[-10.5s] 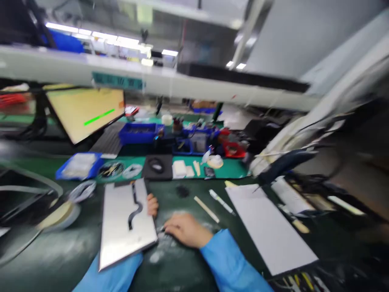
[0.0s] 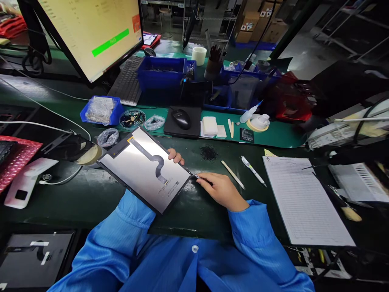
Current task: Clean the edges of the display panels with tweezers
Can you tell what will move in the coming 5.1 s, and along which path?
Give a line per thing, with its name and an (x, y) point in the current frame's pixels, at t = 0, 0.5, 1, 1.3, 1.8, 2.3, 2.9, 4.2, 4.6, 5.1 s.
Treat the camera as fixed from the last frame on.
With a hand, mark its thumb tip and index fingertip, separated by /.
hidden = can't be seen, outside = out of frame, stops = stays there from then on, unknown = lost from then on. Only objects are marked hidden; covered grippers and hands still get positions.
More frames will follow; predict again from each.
left hand: (158, 142)/(165, 160) (158, 143)/(166, 159) (160, 146)/(166, 158) (156, 147)/(167, 156) (153, 149)/(165, 154) (157, 150)/(166, 155) (156, 148)/(166, 156) (154, 150)/(167, 156) stops

